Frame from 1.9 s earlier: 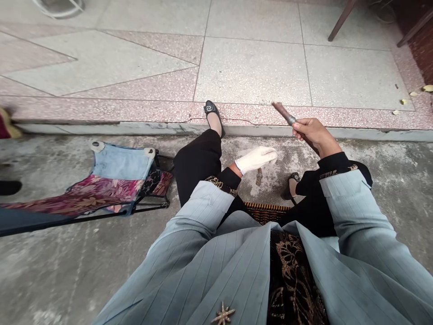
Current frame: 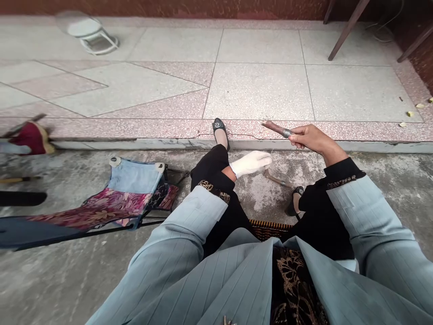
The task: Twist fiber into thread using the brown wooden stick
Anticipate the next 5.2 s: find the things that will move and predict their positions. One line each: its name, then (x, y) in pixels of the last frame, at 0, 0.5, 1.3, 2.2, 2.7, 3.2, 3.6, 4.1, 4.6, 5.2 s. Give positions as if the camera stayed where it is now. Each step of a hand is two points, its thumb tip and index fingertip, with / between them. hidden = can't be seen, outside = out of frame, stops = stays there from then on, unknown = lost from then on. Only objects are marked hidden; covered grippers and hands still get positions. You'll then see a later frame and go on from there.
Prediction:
brown wooden stick wound with gray thread: (292, 136) (300, 167) (298, 177) (296, 152) (298, 152) (295, 146) (291, 135) (302, 122) (306, 155) (307, 138)
left hand: (272, 160)/(266, 168) (276, 168)/(273, 171) (277, 170)/(270, 176) (279, 169)/(276, 174) (279, 160)/(275, 169) (283, 162)/(281, 173) (276, 145)/(282, 157) (289, 158)/(289, 167) (286, 163)/(287, 173) (283, 151)/(283, 138)
right hand: (288, 139)/(288, 143) (285, 173)/(287, 170) (292, 186)/(295, 185) (289, 152)/(289, 154) (294, 155)/(289, 157) (296, 144)/(288, 147) (294, 133)/(280, 135) (287, 130)/(289, 129) (304, 158)/(295, 157) (308, 136)/(298, 137)

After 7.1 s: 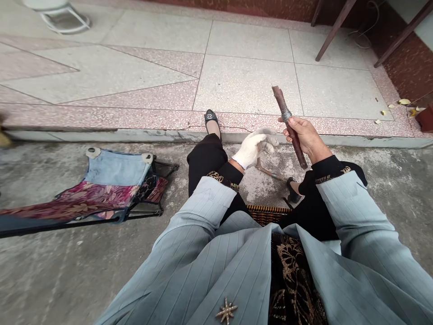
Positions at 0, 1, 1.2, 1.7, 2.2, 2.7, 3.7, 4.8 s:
brown wooden stick wound with gray thread: (290, 126) (284, 128) (286, 126) (291, 121) (294, 120) (302, 118) (309, 117) (307, 152)
left hand: (268, 132)/(275, 134) (262, 138)/(262, 138) (266, 142)/(267, 136) (271, 144)/(273, 136) (279, 148)/(277, 140) (270, 134)/(274, 132) (270, 141)/(277, 139) (273, 153)/(272, 158)
right hand: (288, 117)/(282, 122) (280, 123)/(278, 128) (283, 119)/(279, 124) (290, 112)/(284, 118) (293, 108)/(288, 115) (300, 106)/(295, 113) (309, 103)/(303, 112) (290, 162)/(299, 157)

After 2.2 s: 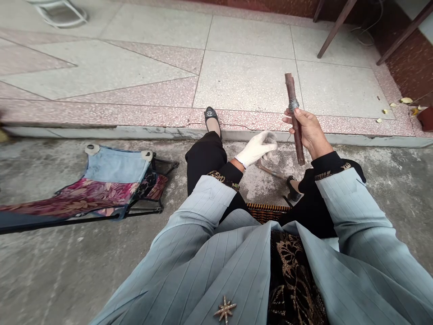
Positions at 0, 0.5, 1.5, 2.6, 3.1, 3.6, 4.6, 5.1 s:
brown wooden stick wound with gray thread: (295, 117) (303, 116) (310, 115) (308, 150) (295, 126) (292, 125) (295, 128) (290, 129)
left hand: (279, 146)/(278, 138) (271, 132)/(274, 130) (271, 139)/(277, 137) (274, 151)/(273, 156) (271, 143)/(276, 142) (274, 141)/(276, 140) (274, 138)/(276, 139) (269, 131)/(270, 133)
right hand: (294, 105)/(289, 113) (302, 103)/(296, 111) (310, 100)/(304, 110) (290, 160)/(299, 155) (290, 130)/(283, 126) (277, 129)/(286, 124) (280, 125)/(287, 121) (280, 136)/(279, 126)

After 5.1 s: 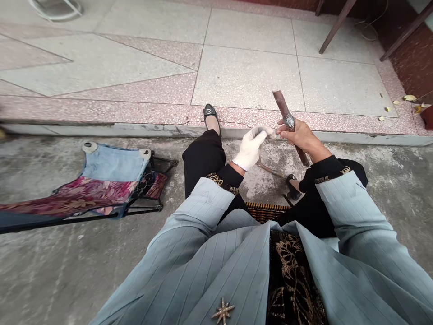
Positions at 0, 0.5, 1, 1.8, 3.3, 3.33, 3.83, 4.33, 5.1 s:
brown wooden stick wound with gray thread: (291, 127) (292, 125) (291, 128) (291, 125) (277, 157) (276, 159) (277, 149) (286, 138) (296, 129)
left hand: (269, 130)/(270, 132) (268, 133)/(268, 130) (273, 140)/(279, 131) (265, 126)/(270, 134) (254, 128)/(258, 133) (254, 128)/(259, 133) (254, 128)/(261, 125) (267, 132)/(267, 133) (264, 138)/(259, 146)
right hand: (280, 135)/(279, 124) (281, 131)/(282, 122) (279, 134)/(280, 126) (279, 131)/(280, 124) (268, 164)/(258, 158) (269, 164)/(258, 160) (266, 156)/(266, 153) (274, 145)/(275, 144) (285, 130)/(286, 132)

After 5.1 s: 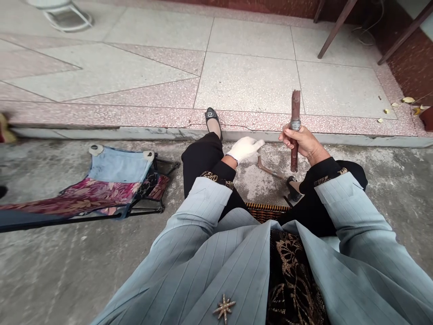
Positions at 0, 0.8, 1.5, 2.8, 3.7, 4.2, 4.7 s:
brown wooden stick wound with gray thread: (295, 130) (311, 122) (295, 127) (292, 157) (286, 159) (295, 131) (283, 160)
left hand: (264, 140)/(259, 147) (262, 146)/(261, 153) (270, 136)/(274, 141) (272, 145)/(270, 152) (268, 143)/(269, 147) (273, 149)/(272, 155) (272, 148)/(271, 152)
right hand: (284, 131)/(285, 133) (307, 112)/(303, 118) (285, 113)/(284, 119) (287, 161)/(287, 164) (283, 166)/(283, 167) (291, 132)/(295, 137) (282, 165)/(284, 168)

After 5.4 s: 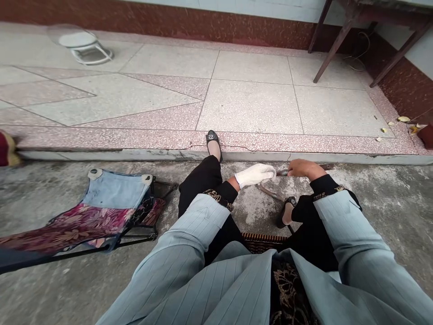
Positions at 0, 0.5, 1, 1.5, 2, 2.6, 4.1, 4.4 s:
brown wooden stick wound with gray thread: (295, 172) (293, 151) (288, 183) (296, 148) (285, 186) (288, 148) (294, 167) (287, 168)
left hand: (276, 175)/(274, 181) (276, 172)/(275, 179) (270, 172)/(270, 175) (275, 174)/(274, 179) (268, 172)/(268, 175) (271, 174)/(271, 179) (271, 170)/(270, 175) (268, 164)/(268, 169)
right hand: (286, 176)/(291, 178) (287, 151)/(290, 156) (285, 189)/(288, 190) (292, 149)/(293, 153) (284, 191)/(287, 193) (283, 149)/(285, 152) (286, 168)/(289, 171) (286, 173)/(282, 175)

